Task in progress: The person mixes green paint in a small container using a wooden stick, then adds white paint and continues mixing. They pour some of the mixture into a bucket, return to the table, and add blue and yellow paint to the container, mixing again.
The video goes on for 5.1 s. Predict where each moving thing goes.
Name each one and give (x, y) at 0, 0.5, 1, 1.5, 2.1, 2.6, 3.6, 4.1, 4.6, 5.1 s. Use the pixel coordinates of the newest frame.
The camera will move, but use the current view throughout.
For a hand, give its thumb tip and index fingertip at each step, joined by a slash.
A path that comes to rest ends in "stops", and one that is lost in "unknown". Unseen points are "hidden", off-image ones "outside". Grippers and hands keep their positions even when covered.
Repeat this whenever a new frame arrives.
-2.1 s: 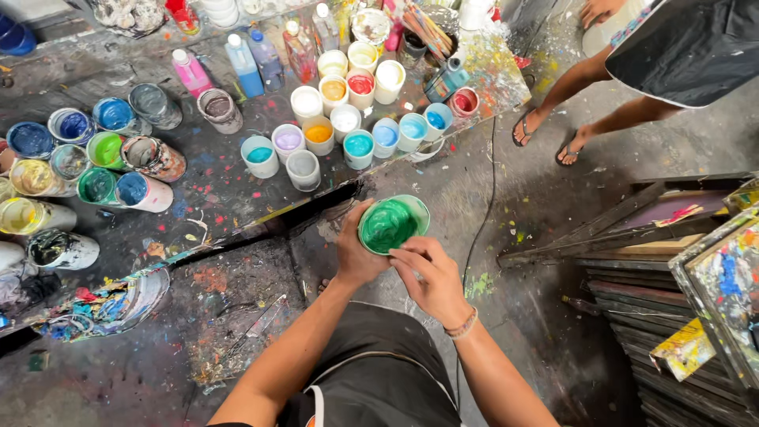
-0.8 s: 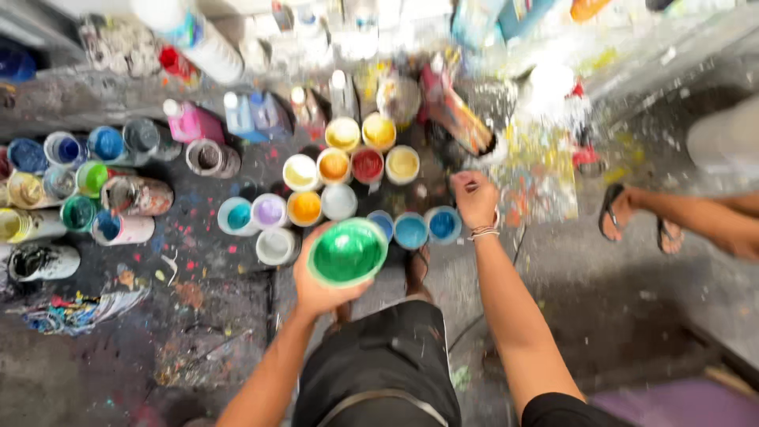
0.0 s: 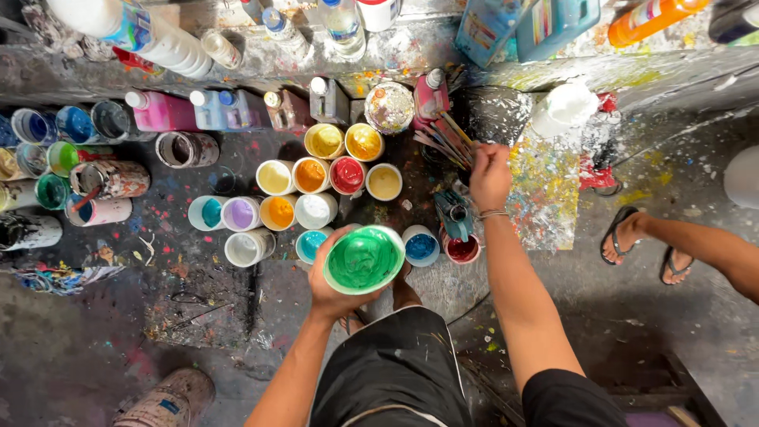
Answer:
plastic cup of green paint: (363, 260) (369, 283) (354, 282) (403, 270) outside outside outside outside outside outside
wooden stirring stick with orange tip: (465, 139) (515, 164) (512, 155) (660, 247) outside outside outside outside outside outside
left hand: (388, 285)/(344, 231) (382, 321)/(354, 251) (374, 316)/(333, 258) (410, 305)/(381, 237) outside outside outside outside outside outside
right hand: (481, 150)/(486, 152) (541, 158)/(544, 158) (530, 133)/(530, 131) (663, 238)/(664, 241) outside outside outside outside outside outside

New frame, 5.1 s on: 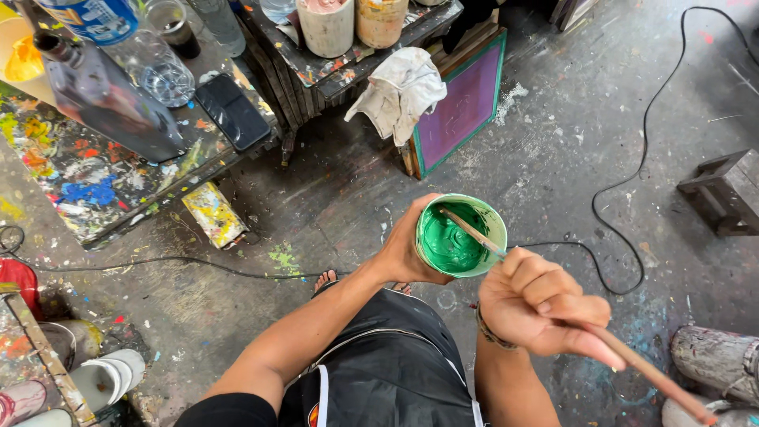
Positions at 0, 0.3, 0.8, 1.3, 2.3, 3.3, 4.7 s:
plastic cup of green paint: (460, 236) (488, 236) (508, 234) (522, 238) (522, 242) (512, 239) (545, 259)
wooden stirring stick with orange tip: (546, 291) (611, 274) (636, 253) (648, 245) (666, 306) (649, 299) (720, 296)
left hand: (451, 275)/(440, 196) (484, 274)/(467, 198) (500, 272)/(492, 200) (506, 274)/(513, 204) (513, 265)/(522, 204) (502, 269)/(513, 203) (531, 294)/(540, 222)
right hand: (612, 363)/(550, 312) (691, 330)/(618, 294) (723, 295)/(650, 269) (744, 276)/(669, 259) (758, 369)/(651, 326) (716, 345)/(622, 323) outside/(672, 314)

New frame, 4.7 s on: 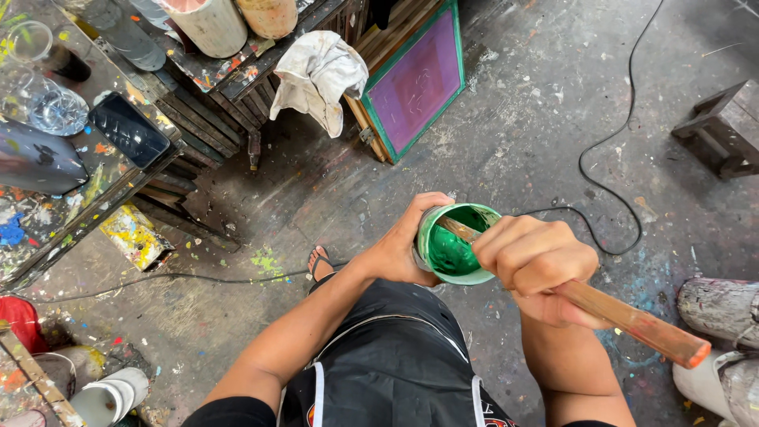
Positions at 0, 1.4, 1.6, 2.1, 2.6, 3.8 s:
plastic cup of green paint: (458, 243) (470, 245) (469, 235) (463, 248) (430, 233) (407, 229)
wooden stirring stick with orange tip: (551, 282) (572, 269) (595, 272) (560, 313) (483, 273) (463, 256)
left hand: (449, 282)/(448, 205) (450, 269)/(470, 210) (448, 269)/(462, 198) (439, 290)/(467, 217) (412, 270)/(427, 206) (393, 271)/(410, 195)
right hand: (593, 333)/(521, 304) (602, 306)/(535, 280) (659, 318)/(575, 282) (586, 356)/(537, 314) (487, 300)/(471, 277) (473, 292)/(442, 272)

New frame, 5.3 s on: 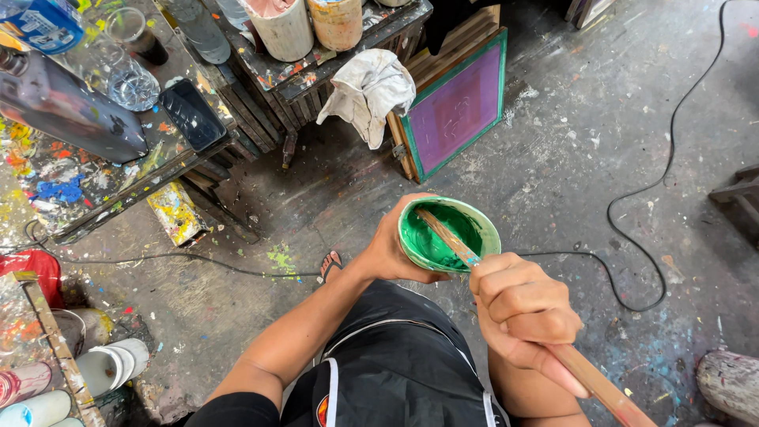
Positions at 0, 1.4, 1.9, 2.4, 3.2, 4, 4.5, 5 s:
plastic cup of green paint: (447, 235) (445, 248) (437, 246) (443, 244) (443, 252) (464, 246) (491, 224) (570, 99)
wooden stirring stick with orange tip: (522, 311) (539, 305) (538, 297) (549, 293) (514, 285) (562, 290) (585, 226) (725, 65)
left hand: (443, 278)/(434, 196) (429, 283)/(453, 211) (423, 278)/(438, 211) (429, 281)/(444, 204) (433, 282)/(454, 219) (447, 290)/(466, 203) (475, 255)/(502, 197) (542, 126)/(578, 67)
right hand: (585, 391)/(514, 333) (565, 352)/(506, 316) (588, 354)/(517, 316) (597, 346)/(520, 311) (521, 313)/(483, 292) (601, 342)/(529, 310) (600, 248)/(548, 242) outside/(703, 87)

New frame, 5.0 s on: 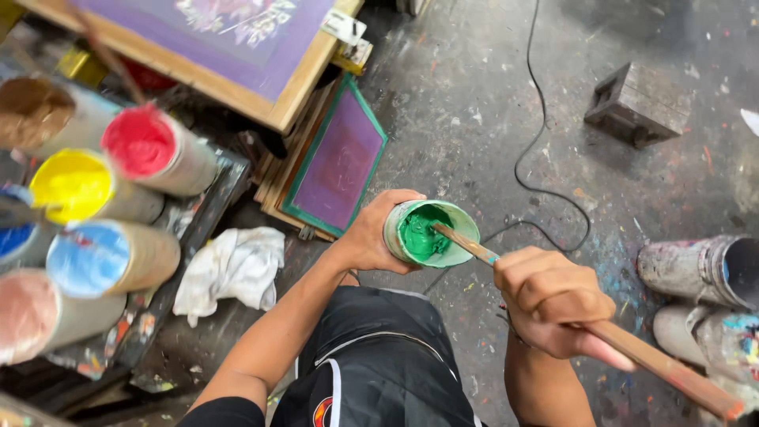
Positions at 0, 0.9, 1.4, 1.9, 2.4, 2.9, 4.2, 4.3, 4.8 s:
plastic cup of green paint: (429, 234) (580, 47) outside outside outside outside outside outside outside
wooden stirring stick with orange tip: (557, 311) outside outside outside outside outside outside outside outside
left hand: (416, 269)/(420, 200) (567, 81)/(576, 20) outside outside outside outside outside outside outside
right hand: (630, 368)/(546, 319) outside outside outside outside outside outside outside outside

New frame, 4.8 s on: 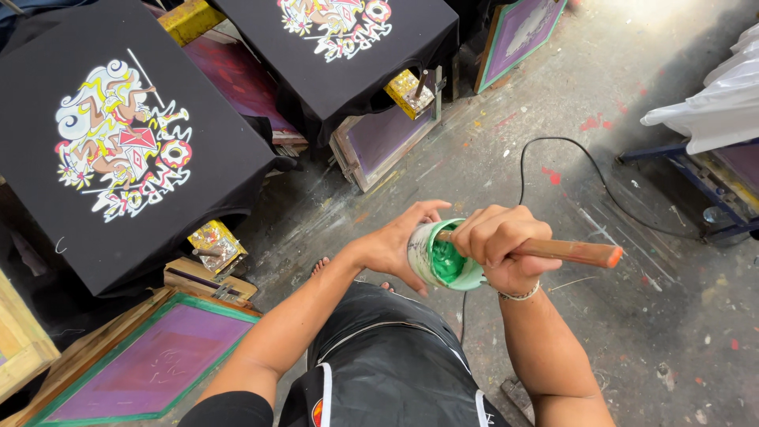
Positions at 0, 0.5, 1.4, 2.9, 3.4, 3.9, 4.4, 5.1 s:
wooden stirring stick with orange tip: (528, 247) (532, 255) (551, 255) (543, 278) (528, 293) (488, 315) (518, 319) (507, 320)
left hand: (425, 296)/(445, 208) (427, 302)/(458, 237) (425, 281)/(444, 215) (421, 285)/(438, 230) (423, 293)/(450, 230) (417, 284)/(444, 224) (409, 284)/(428, 217) (414, 294)/(437, 226)
right hand: (551, 269)/(495, 270) (555, 278)/(497, 276) (597, 277)/(531, 268) (587, 311)/(523, 293) (555, 329)/(498, 307) (484, 345)/(468, 325) (536, 378)/(495, 338) (525, 377)/(489, 335)

